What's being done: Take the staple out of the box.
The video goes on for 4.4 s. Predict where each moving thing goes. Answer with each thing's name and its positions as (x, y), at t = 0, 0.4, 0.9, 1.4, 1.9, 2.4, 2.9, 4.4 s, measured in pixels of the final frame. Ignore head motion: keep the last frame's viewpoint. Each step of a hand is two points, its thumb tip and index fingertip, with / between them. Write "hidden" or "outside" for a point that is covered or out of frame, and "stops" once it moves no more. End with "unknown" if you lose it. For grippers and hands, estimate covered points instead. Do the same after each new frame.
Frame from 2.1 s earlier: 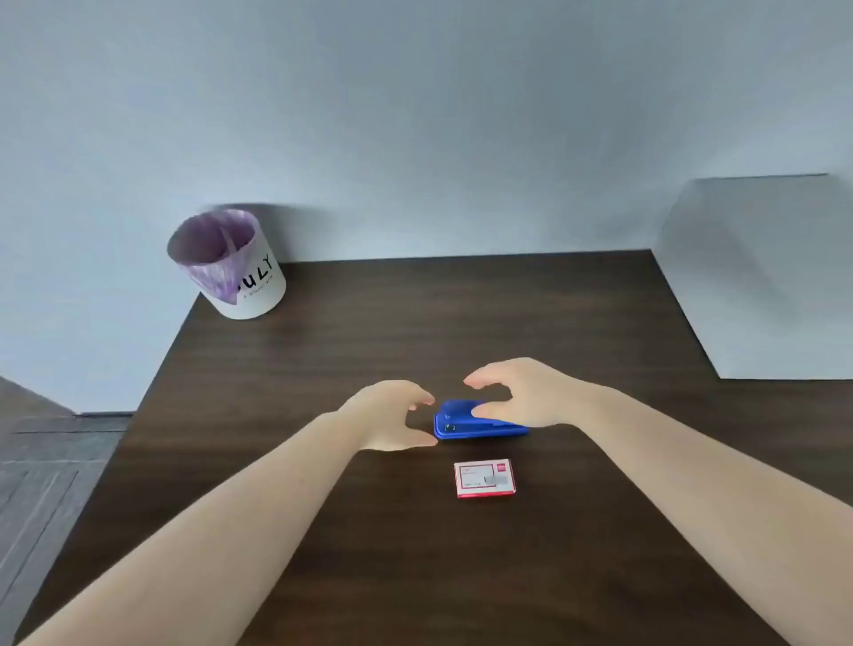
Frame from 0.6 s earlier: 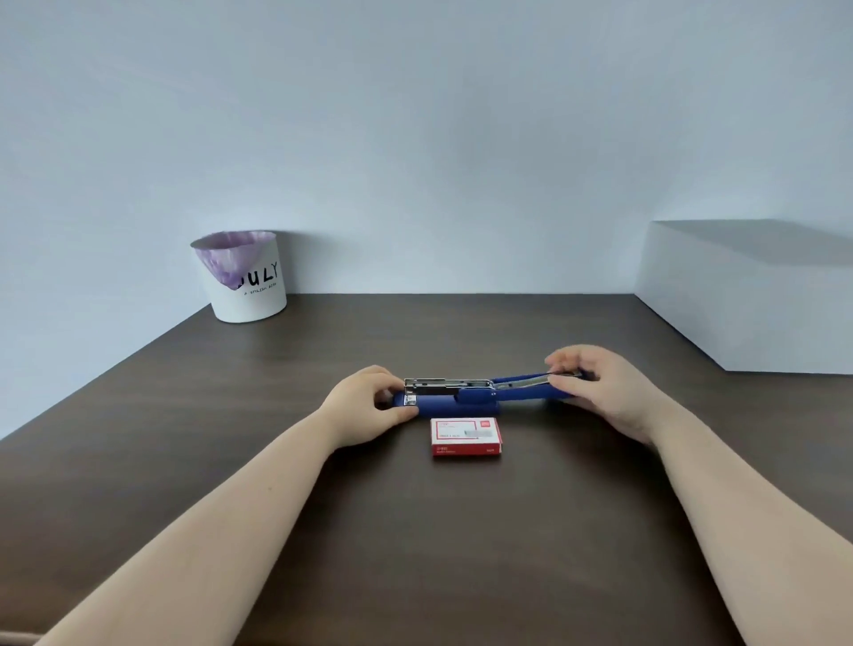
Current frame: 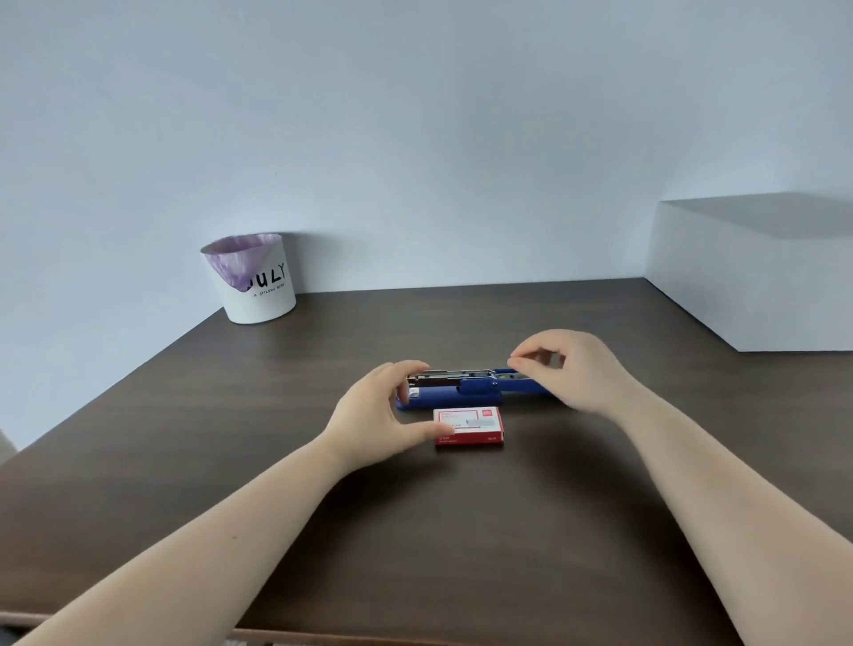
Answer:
red and white staple box: (469, 426) (469, 399) (467, 383) (445, 377) (442, 384) (445, 387) (447, 397) (445, 387)
left hand: (449, 428)/(433, 370) (467, 420)/(454, 385) (464, 405)/(453, 373) (440, 386)/(432, 361) (433, 393)/(429, 364) (437, 398)/(433, 370) (438, 404)/(438, 375) (438, 404)/(428, 376)
right hand: (513, 360)/(509, 362) (493, 377)/(487, 379) (503, 365)/(489, 370) (505, 374)/(494, 378) (503, 371)/(498, 369) (483, 410)/(477, 403) (489, 421)/(482, 416) (493, 371)/(490, 372)

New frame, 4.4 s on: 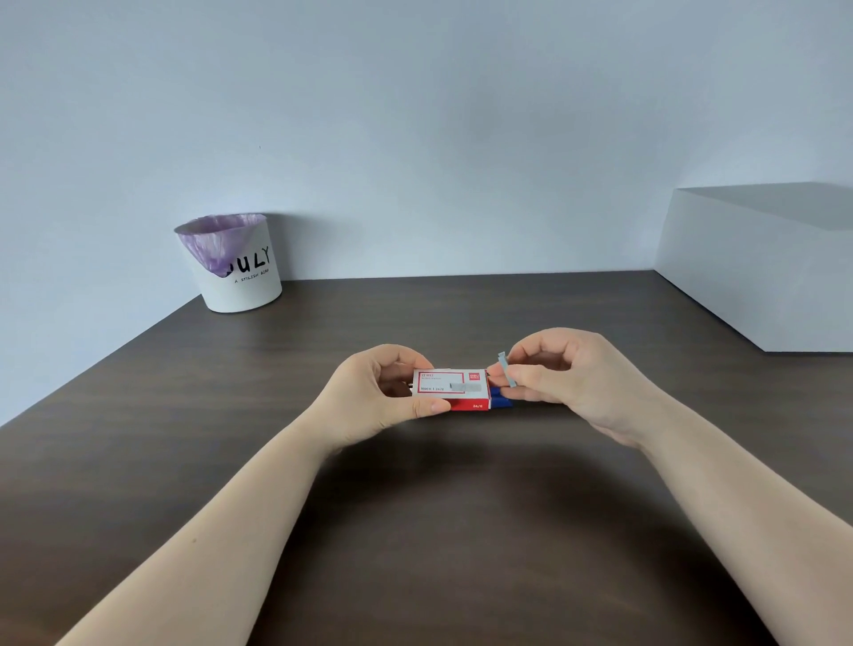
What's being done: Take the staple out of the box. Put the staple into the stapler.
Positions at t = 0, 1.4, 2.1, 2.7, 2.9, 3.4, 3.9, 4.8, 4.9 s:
blue stapler: (496, 401) (496, 401) (449, 389) (450, 390) (448, 390) (449, 391) (447, 390) (462, 390) (464, 390)
red and white staple box: (450, 389) (460, 439) stops
silver strip of staples: (508, 370) (483, 368) (474, 372) (467, 372) (462, 372) (458, 374) hidden hidden hidden
left hand: (445, 410)/(431, 377) (398, 386)/(417, 356) (405, 391)/(424, 367) (409, 392)/(425, 369) (410, 392)/(426, 371) (410, 392)/(426, 372) (411, 393)/(425, 372) (414, 402)/(422, 373) (413, 404)/(419, 379)
right hand: (507, 372)/(504, 373) (492, 361)/(485, 364) (481, 362)/(474, 368) (474, 358)/(466, 362) (471, 358)/(461, 360) (466, 366)/(455, 360) (467, 368)/(464, 390) (498, 401)/(496, 367) (522, 397)/(524, 376)

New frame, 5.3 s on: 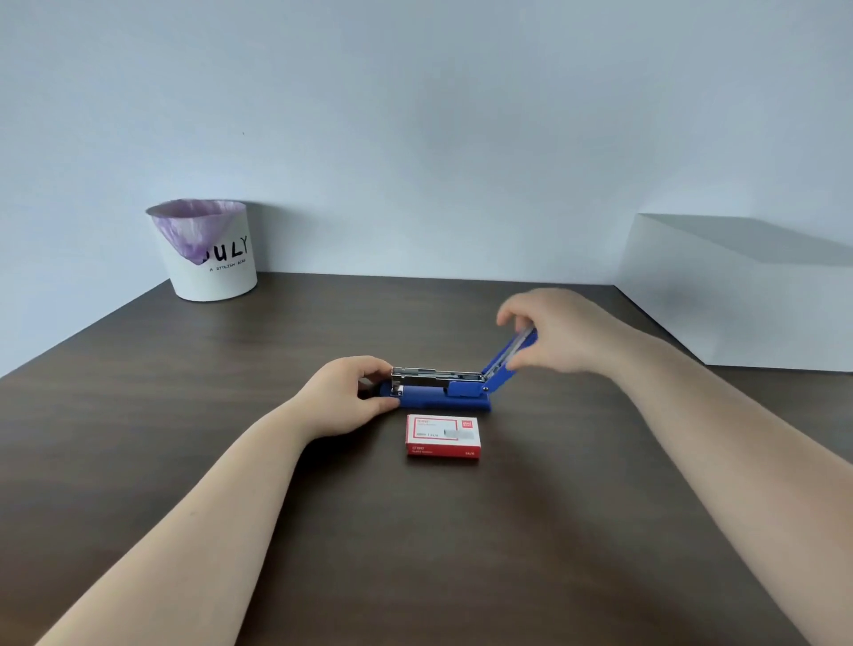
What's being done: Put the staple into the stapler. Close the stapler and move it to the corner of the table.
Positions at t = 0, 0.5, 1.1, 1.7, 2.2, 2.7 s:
blue stapler: (444, 392) (435, 384) (442, 386) (569, 320) (608, 292) (617, 286)
left hand: (396, 400)/(402, 378) (396, 399)/(402, 378) (361, 361)/(373, 357) (489, 312)/(482, 324) (514, 304)/(505, 312) (517, 304)/(511, 311)
right hand: (505, 361)/(496, 325) (432, 383)/(424, 362) (461, 375)/(454, 362) (583, 316)/(589, 330) (622, 289)/(627, 295) (629, 284)/(632, 283)

